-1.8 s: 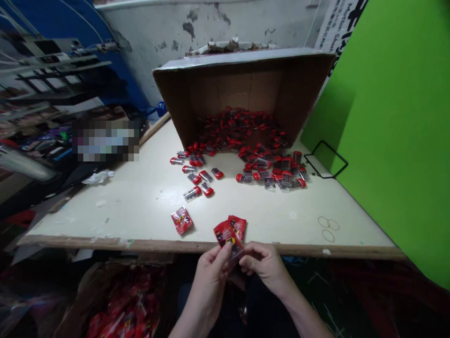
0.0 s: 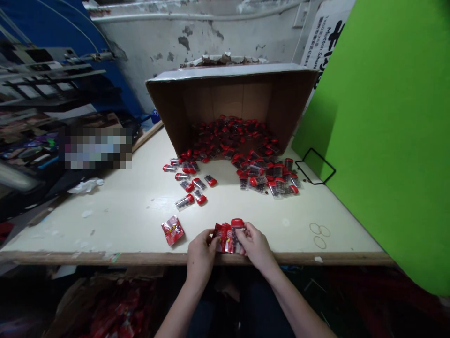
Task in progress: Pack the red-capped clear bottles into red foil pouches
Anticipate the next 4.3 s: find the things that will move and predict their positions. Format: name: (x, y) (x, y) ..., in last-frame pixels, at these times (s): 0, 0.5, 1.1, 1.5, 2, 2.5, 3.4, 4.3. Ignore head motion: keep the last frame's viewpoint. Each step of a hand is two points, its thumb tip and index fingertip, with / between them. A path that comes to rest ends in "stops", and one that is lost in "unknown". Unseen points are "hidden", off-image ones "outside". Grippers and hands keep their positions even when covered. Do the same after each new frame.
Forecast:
red-capped clear bottle: (238, 231) (242, 226) (238, 233) (224, 258) (230, 254) (233, 261) (231, 259) (233, 254)
red foil pouch: (221, 238) (225, 237) (209, 233) (210, 228) (215, 230) (223, 233) (218, 232) (220, 235)
left hand: (218, 236)/(219, 232) (221, 234)/(225, 245) (214, 228)/(213, 238) (215, 225)/(216, 229) (227, 235)/(232, 237) (229, 242)/(236, 248) (227, 237)/(232, 237) (227, 244)/(233, 241)
right hand: (238, 229)/(237, 233) (241, 226)/(240, 230) (241, 233)/(240, 237) (228, 257)/(227, 251) (233, 253)/(229, 246) (233, 251)/(229, 262) (231, 258)/(227, 259) (233, 257)/(230, 261)

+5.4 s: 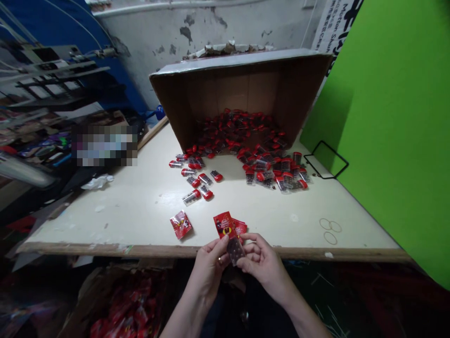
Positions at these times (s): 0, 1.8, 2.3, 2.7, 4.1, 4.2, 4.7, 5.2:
red-capped clear bottle: (264, 178) (261, 178) (263, 199) (257, 219) (225, 235) (220, 221) (195, 171) (182, 162)
red foil pouch: (240, 227) (240, 227) (237, 232) (233, 231) (219, 214) (218, 207) (204, 187) (203, 184)
right hand: (238, 260)/(240, 239) (270, 179)/(262, 172) (267, 202)/(264, 193) (256, 222)/(252, 215) (234, 242)/(231, 238) (231, 232)/(228, 230) (216, 200)/(217, 203) (210, 200)/(210, 202)

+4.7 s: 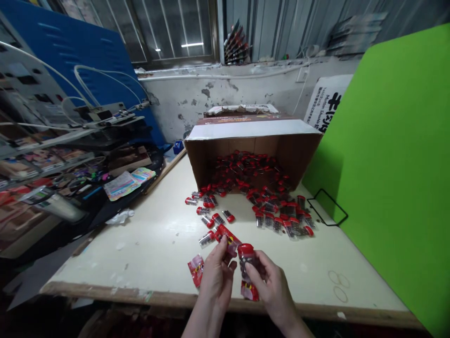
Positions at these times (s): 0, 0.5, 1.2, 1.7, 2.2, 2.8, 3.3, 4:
red-capped clear bottle: (247, 261) (243, 259) (239, 268) (242, 257) stops
left hand: (227, 238)/(230, 238) (227, 235)/(230, 236) (233, 244)/(238, 250) (235, 241)/(238, 239) (239, 245)/(242, 239) (235, 245)/(237, 242) (238, 244)/(243, 247) (239, 245)/(240, 247)
right hand: (246, 264)/(244, 263) (242, 266)/(240, 265) (240, 262)/(235, 265) (242, 257)/(238, 260) (244, 256)/(239, 261) (242, 255)/(238, 259) (246, 256)/(244, 273) (245, 264)/(248, 280)

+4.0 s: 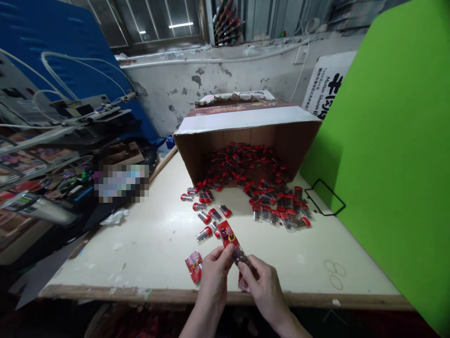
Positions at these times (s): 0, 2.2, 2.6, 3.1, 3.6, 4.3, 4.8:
red-capped clear bottle: (256, 213) (254, 212) (267, 245) (254, 251) (257, 272) (249, 277) (249, 276)
red foil pouch: (247, 281) (247, 281) (248, 275) (233, 266) (232, 260) (229, 257) (234, 255)
left hand: (233, 244)/(235, 246) (156, 324)/(157, 321) (246, 269)/(242, 274) (231, 262)/(232, 274) (233, 252)/(232, 261) (226, 249)/(228, 252) (238, 256)/(242, 259)
right hand: (240, 263)/(244, 278) (253, 213)/(256, 209) (261, 251)/(266, 255) (251, 254)/(254, 259) (252, 278)/(254, 281) (243, 280)/(248, 285) (242, 280)/(245, 284)

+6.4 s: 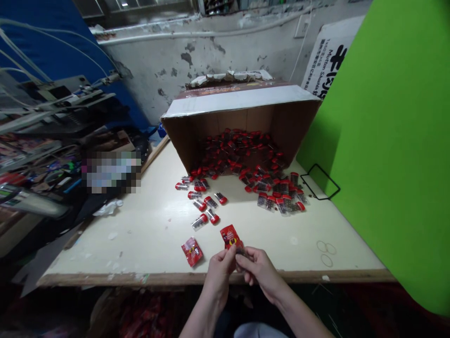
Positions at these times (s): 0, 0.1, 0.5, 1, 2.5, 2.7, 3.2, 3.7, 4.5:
red-capped clear bottle: (241, 255) (240, 256) (234, 251) (233, 253) (232, 253) (236, 254) hidden hidden hidden
red foil pouch: (232, 240) (231, 240) (227, 238) (226, 241) (227, 244) (231, 247) (210, 254) hidden hidden
red-capped clear bottle: (262, 200) (262, 200) (262, 200) (262, 200) (262, 200) (262, 200) (262, 200) (259, 197) (243, 242)
left hand: (235, 246)/(241, 259) (236, 246)/(241, 259) (230, 238)/(238, 249) (228, 243)/(234, 255) (230, 243)/(237, 249) (232, 247)/(240, 253) (211, 259)/(217, 261) (176, 287)/(174, 287) (232, 248)/(231, 258)
right hand: (236, 255)/(236, 262) (236, 253)/(235, 260) (238, 253)/(236, 260) (238, 253)/(237, 265) (235, 265)/(235, 264) (238, 263)/(239, 268) (239, 255)/(241, 260) (257, 199)/(262, 197) (240, 246)/(244, 249)

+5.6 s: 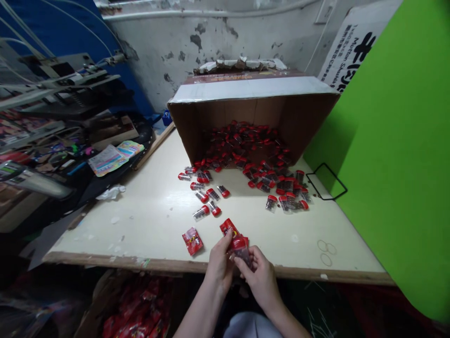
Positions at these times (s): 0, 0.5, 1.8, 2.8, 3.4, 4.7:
red foil pouch: (231, 233) (230, 232) (231, 230) (229, 235) (233, 242) hidden
left hand: (232, 231)/(238, 236) (238, 235)/(242, 244) (233, 237)/(235, 243) (237, 238)/(241, 242) (242, 246)/(246, 250) unknown
right hand: (237, 258)/(240, 259) (242, 258)/(243, 253) (234, 249)/(236, 251) (242, 261)/(242, 239) (240, 256)/(241, 240) (271, 205)/(272, 204)

